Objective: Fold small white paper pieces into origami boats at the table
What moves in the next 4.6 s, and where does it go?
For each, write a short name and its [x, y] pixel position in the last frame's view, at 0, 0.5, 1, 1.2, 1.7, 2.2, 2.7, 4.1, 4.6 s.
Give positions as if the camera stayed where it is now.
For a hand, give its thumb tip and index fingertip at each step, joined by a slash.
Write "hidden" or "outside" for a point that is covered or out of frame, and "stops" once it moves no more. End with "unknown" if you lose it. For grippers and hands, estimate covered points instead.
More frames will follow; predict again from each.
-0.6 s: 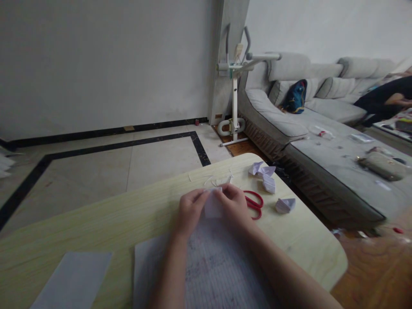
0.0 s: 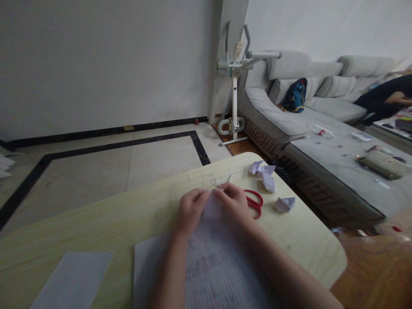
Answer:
small folded white paper: [212, 205] [211, 205] [207, 203] [212, 205] [211, 207] [206, 202] [214, 191] stops
left hand: [210, 192]/[213, 198] [207, 190]/[210, 198] [203, 189]/[205, 198] [206, 191]/[208, 201] [206, 191]/[208, 200] [202, 189]/[203, 198] [209, 192]/[209, 188] [211, 193]/[208, 180] [208, 191]/[207, 182]
right hand: [215, 191]/[216, 195] [215, 189]/[215, 195] [215, 190]/[215, 197] [218, 189]/[221, 197] [218, 191]/[226, 203] [212, 194]/[217, 205] [219, 187]/[219, 197] [219, 186]/[215, 190] [218, 187]/[215, 191]

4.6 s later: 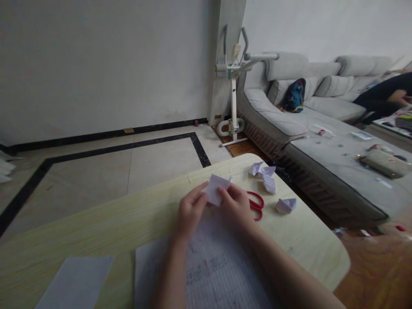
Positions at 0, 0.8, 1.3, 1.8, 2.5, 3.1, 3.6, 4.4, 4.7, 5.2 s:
small folded white paper: [216, 190] [210, 203] [210, 205] [205, 200] [201, 195] [201, 194] [203, 195] [201, 195] [202, 198] [204, 200]
left hand: [209, 192]/[208, 183] [207, 194]/[205, 204] [208, 195]/[205, 205] [203, 192]/[201, 202] [196, 188]/[196, 201] [196, 189]/[193, 202] [198, 189]/[197, 199] [198, 189]/[199, 194] [202, 191]/[201, 197] [204, 194]/[206, 193]
right hand: [219, 188]/[215, 192] [215, 193]/[222, 205] [218, 192]/[223, 201] [212, 197]/[216, 205] [208, 199]/[211, 208] [213, 197]/[215, 207] [223, 188]/[220, 191] [215, 197]/[209, 193] [215, 199]/[209, 199] [218, 200]/[212, 202]

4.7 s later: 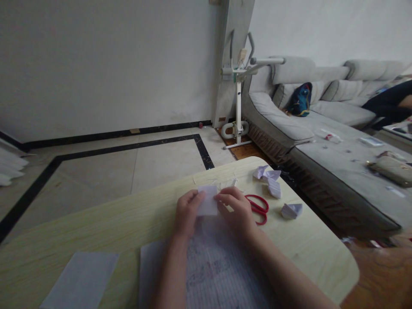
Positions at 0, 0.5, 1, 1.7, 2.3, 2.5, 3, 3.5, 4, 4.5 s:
small folded white paper: [207, 200] [209, 202] [211, 201] [214, 205] [216, 209] [216, 208] [217, 212] stops
left hand: [207, 193]/[206, 199] [209, 196]/[210, 195] [214, 198]/[214, 195] [216, 200]/[217, 198] [218, 204]/[220, 208] [218, 203]/[220, 207] [218, 202]/[219, 208] [217, 201]/[220, 199] [218, 202]/[222, 196] [219, 202]/[223, 194]
right hand: [220, 201]/[214, 201] [222, 202]/[217, 204] [219, 200]/[221, 209] [222, 202]/[223, 207] [225, 204]/[227, 210] [225, 204]/[227, 208] [225, 205]/[229, 210] [226, 205]/[227, 207] [225, 204]/[224, 204] [225, 204]/[227, 208]

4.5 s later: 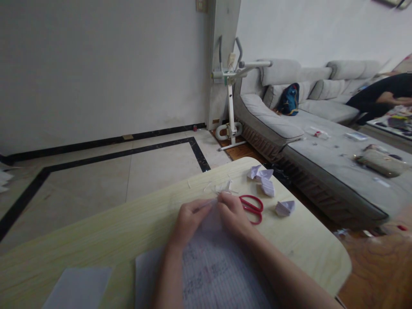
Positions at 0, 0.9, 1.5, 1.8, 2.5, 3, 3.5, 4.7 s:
small folded white paper: [211, 216] [212, 218] [207, 215] [204, 211] [203, 209] [202, 208] [199, 208] [198, 205]
left hand: [213, 205]/[217, 197] [214, 207]/[220, 202] [209, 202]/[212, 200] [207, 199]/[208, 200] [205, 198]/[207, 197] [204, 196]/[206, 199] [201, 195]/[202, 197] [204, 200]/[206, 195]
right hand: [220, 206]/[222, 211] [221, 206]/[222, 211] [215, 201]/[217, 209] [212, 204]/[213, 211] [211, 205]/[212, 212] [213, 209]/[214, 213] [212, 212]/[214, 214] [211, 210]/[203, 208]

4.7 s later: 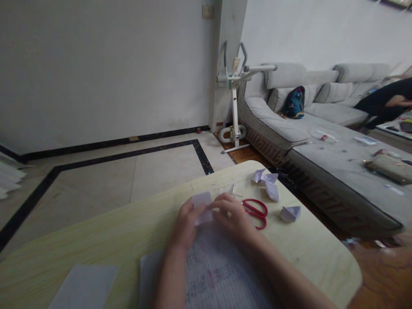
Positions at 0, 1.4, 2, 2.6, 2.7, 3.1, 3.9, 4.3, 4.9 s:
small folded white paper: [202, 207] [211, 205] [214, 201] [214, 202] [214, 203] [211, 206] [210, 207] [210, 209] [212, 212]
right hand: [215, 213]/[207, 210] [216, 202]/[217, 208] [217, 202]/[218, 198] [216, 202]/[219, 206] [216, 202]/[218, 207] [214, 203]/[213, 205] [214, 203]/[213, 205] [214, 202]/[214, 205] [221, 204]/[214, 200]

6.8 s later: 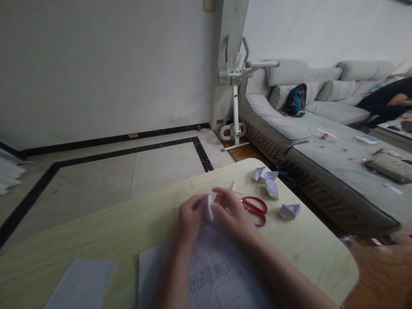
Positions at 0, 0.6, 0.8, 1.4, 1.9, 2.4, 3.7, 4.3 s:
left hand: [209, 198]/[211, 197] [210, 196]/[212, 196] [209, 196]/[212, 196] [211, 197]/[213, 197] [210, 198]/[214, 198] [212, 198]/[215, 198] [211, 199]/[216, 199] [211, 199]/[217, 203]
right hand: [214, 205]/[212, 192] [212, 203]/[214, 199] [212, 202]/[213, 200] [215, 199]/[213, 201] [214, 199]/[215, 201] [216, 199]/[215, 200] [216, 199]/[217, 202] [217, 205]/[215, 207]

